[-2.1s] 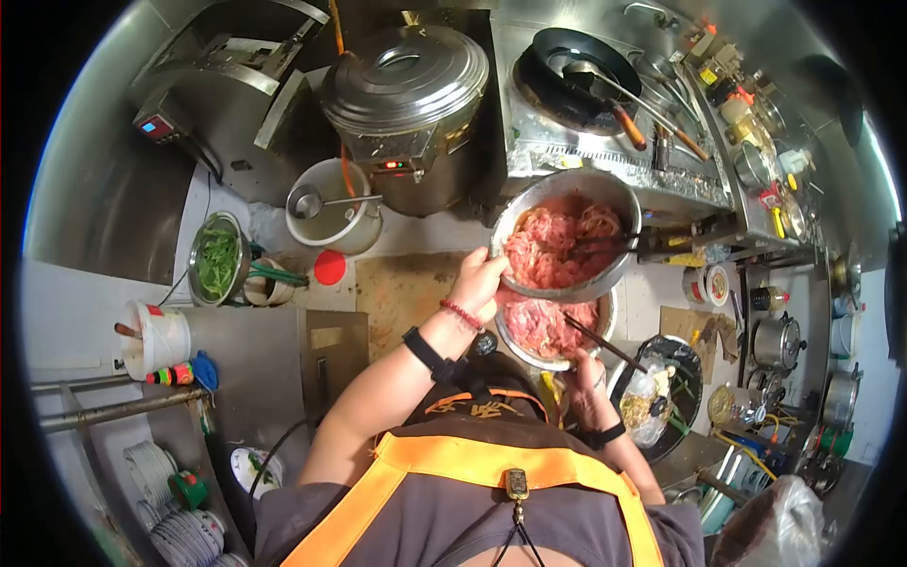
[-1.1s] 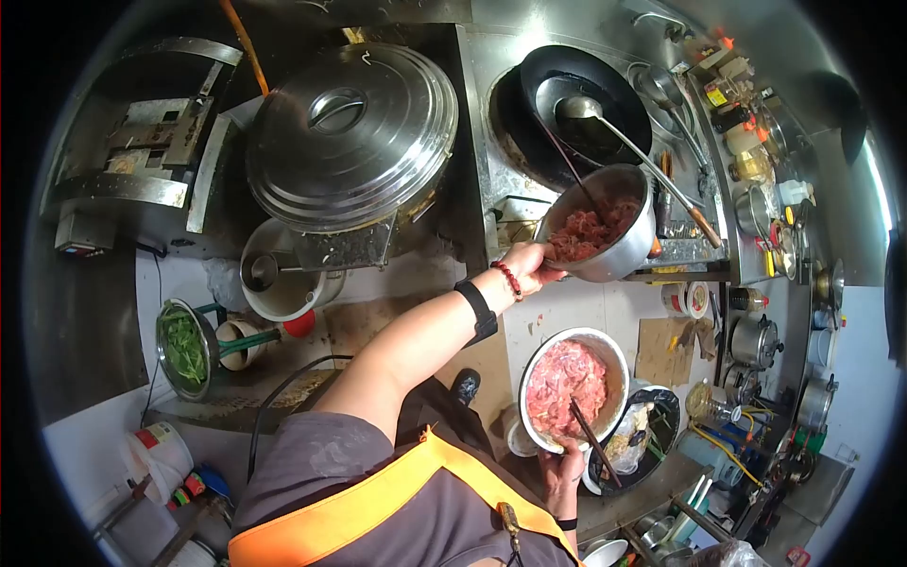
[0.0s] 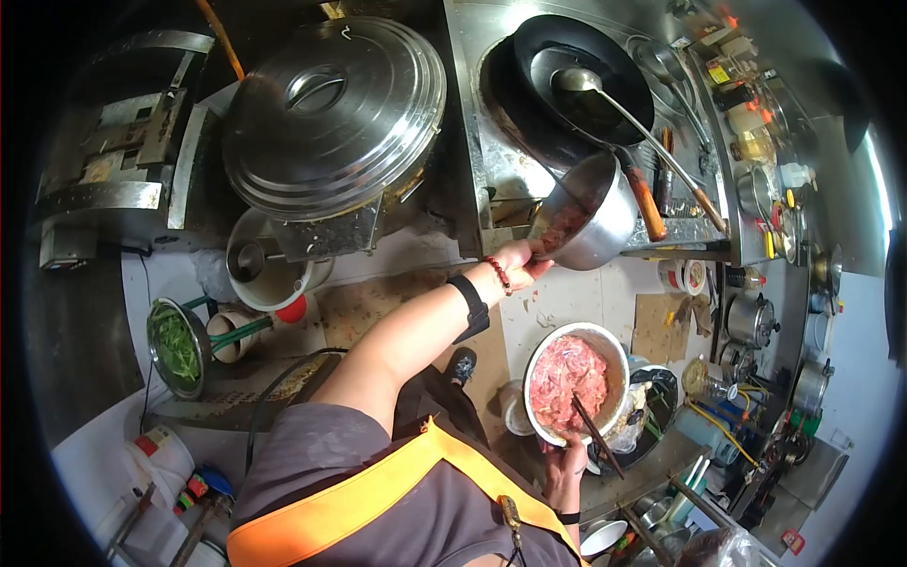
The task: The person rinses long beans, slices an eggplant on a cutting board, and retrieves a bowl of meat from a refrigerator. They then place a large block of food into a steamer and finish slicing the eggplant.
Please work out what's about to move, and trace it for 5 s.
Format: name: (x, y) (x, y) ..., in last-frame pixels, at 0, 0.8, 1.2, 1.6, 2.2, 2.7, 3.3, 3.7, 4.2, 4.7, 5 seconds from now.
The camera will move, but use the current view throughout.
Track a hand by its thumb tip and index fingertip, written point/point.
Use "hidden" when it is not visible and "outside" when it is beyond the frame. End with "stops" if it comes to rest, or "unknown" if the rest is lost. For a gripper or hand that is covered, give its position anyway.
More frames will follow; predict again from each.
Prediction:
deep metal bowl of meat: (584, 213) (572, 363) (562, 385) (546, 381) (562, 413) outside outside outside stops
wide metal basin of meat: (575, 384) hidden hidden hidden hidden hidden outside outside stops
dark chopstick: (520, 197) (520, 197) (562, 189) (567, 188) (583, 463) (523, 538) outside outside outside stops
steel refrigerator door: hidden hidden hidden hidden (404, 478) (404, 478) (404, 478) (394, 484) (434, 490) (470, 490) (469, 498)
left hand: (542, 249)/(546, 248) (556, 345)/(551, 336) (554, 202)/(548, 198) (569, 212)/(566, 205) (598, 487)/(600, 483) outside outside outside outside outside/(529, 566) (542, 557)/(539, 552)
right hand: (564, 431)/(568, 422) (578, 402)/(567, 389) (574, 427)/(567, 412) (567, 424)/(564, 411) (603, 424)/(590, 406) (501, 542)/(494, 536) outside outside outside outside outside/(456, 565)

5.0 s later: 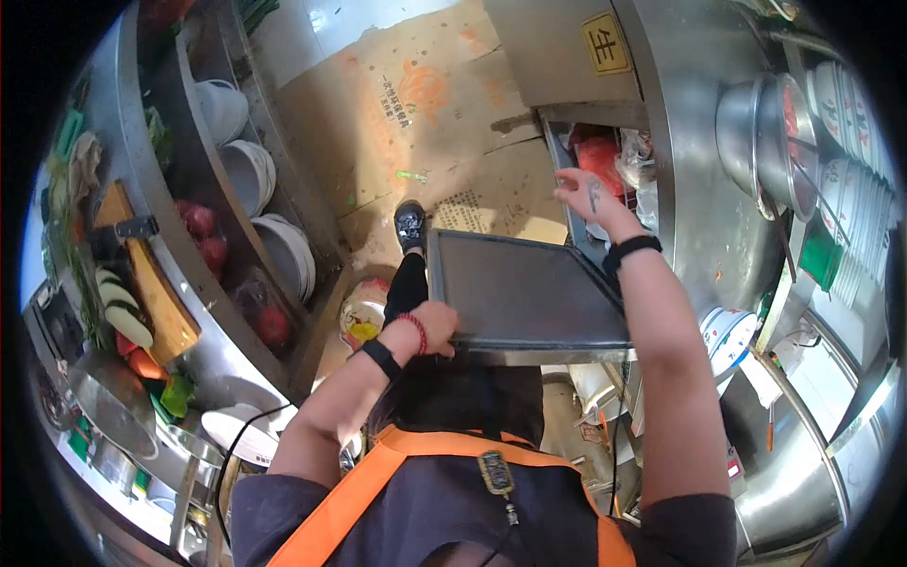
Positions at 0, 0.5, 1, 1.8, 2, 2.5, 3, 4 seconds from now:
steel refrigerator door: (524, 295) (509, 306) (521, 269) stops
metal tray with food block in red plastic: (599, 160) (599, 160) (605, 164) (574, 168) (553, 180) (532, 174) (512, 183) (592, 418)
left hand: (449, 353)/(444, 333) (460, 363)/(461, 352) (461, 361)/(460, 360) (539, 179)/(539, 172) (499, 191)/(503, 186) (461, 167)/(480, 168) (428, 180)/(445, 179) (393, 355)/(473, 292)
right hand: (560, 194)/(561, 178) (589, 191)/(581, 200) (611, 186)/(600, 180) (557, 212)/(544, 203) (541, 234)/(534, 226) (601, 168)/(605, 168) (583, 174)/(586, 177) (644, 416)/(642, 404)

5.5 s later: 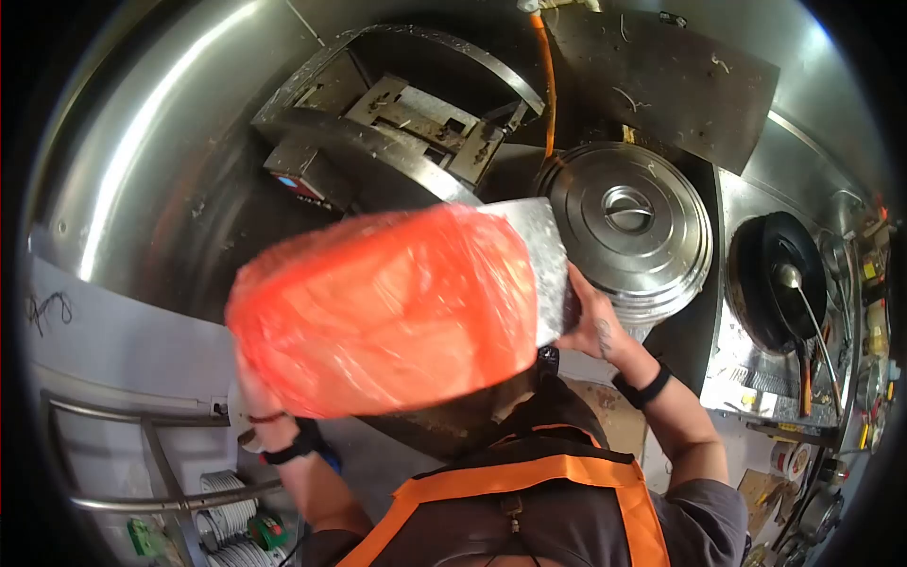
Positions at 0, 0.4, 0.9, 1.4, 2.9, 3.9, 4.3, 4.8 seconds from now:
metal tray with food block in red plastic: (397, 309) (364, 122) (392, 98) (406, 104) (411, 87) hidden hidden hidden
left hand: (237, 334)/(262, 305) (248, 84)/(270, 83) (321, 45)/(328, 50) (342, 46)/(349, 50) (269, 430)/(275, 421) outside outside outside
right hand: (552, 342)/(567, 254) (484, 186)/(504, 141) (467, 169)/(486, 151) (466, 183)/(494, 159) (521, 163)/(517, 150) outside outside outside

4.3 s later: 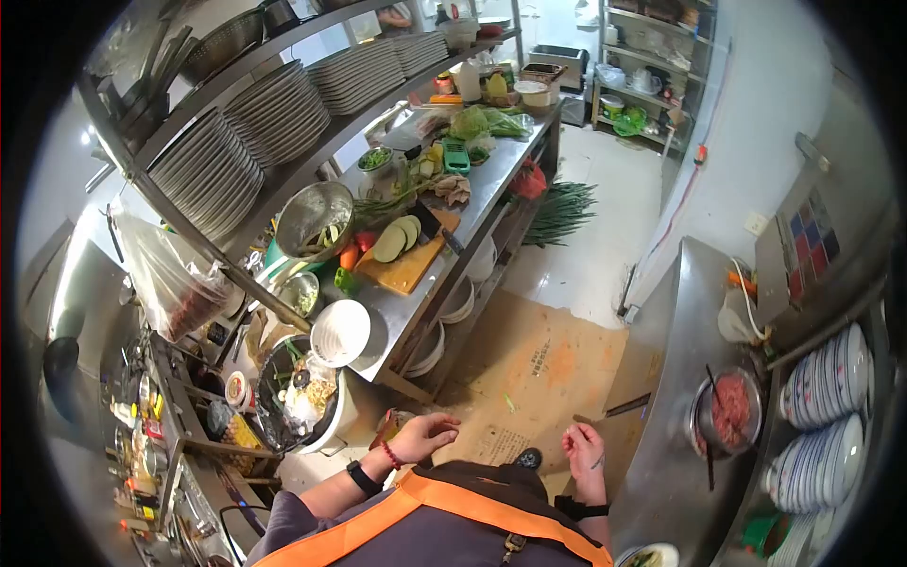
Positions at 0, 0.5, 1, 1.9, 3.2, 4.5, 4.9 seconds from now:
left hand: (451, 434)/(455, 424) (501, 304)/(500, 305) (486, 222)/(486, 230) (501, 204)/(496, 211) (409, 232)/(382, 239) (416, 231)/(387, 216) (417, 232)/(388, 213)
right hand: (573, 427)/(572, 428) (633, 318)/(631, 321) (614, 237)/(613, 243) (562, 186)/(562, 197) (556, 212)/(558, 219) (566, 224)/(568, 228) (569, 229)/(571, 233)

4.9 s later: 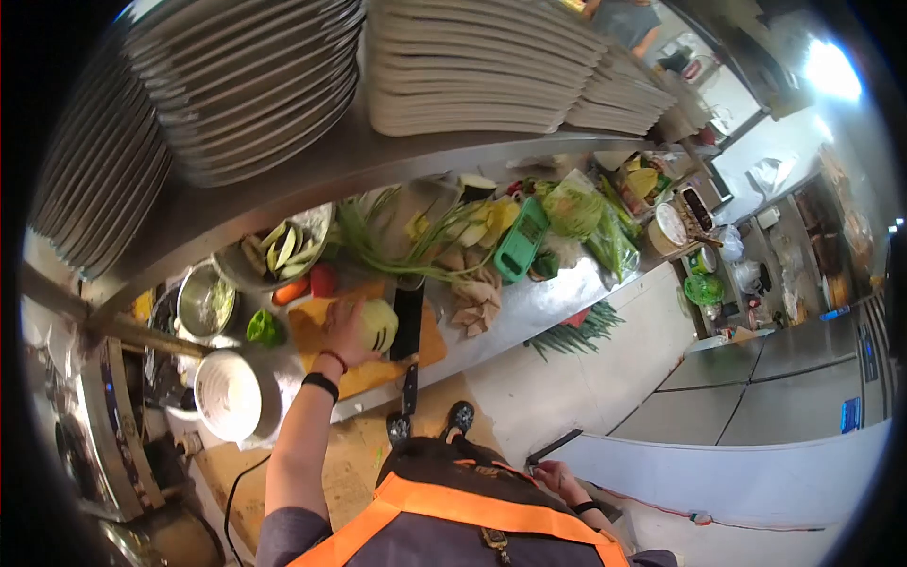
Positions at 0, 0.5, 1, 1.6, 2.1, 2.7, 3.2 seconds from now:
eggplant slices: (370, 326) (372, 326) (382, 328) (364, 347) (345, 353) (335, 353) (338, 352)
left hand: (378, 356)/(362, 296) (375, 358)/(360, 297) (380, 358)/(378, 304) (357, 346)/(401, 327) (342, 372)/(353, 336) (333, 362)/(342, 330) (337, 362)/(346, 335)

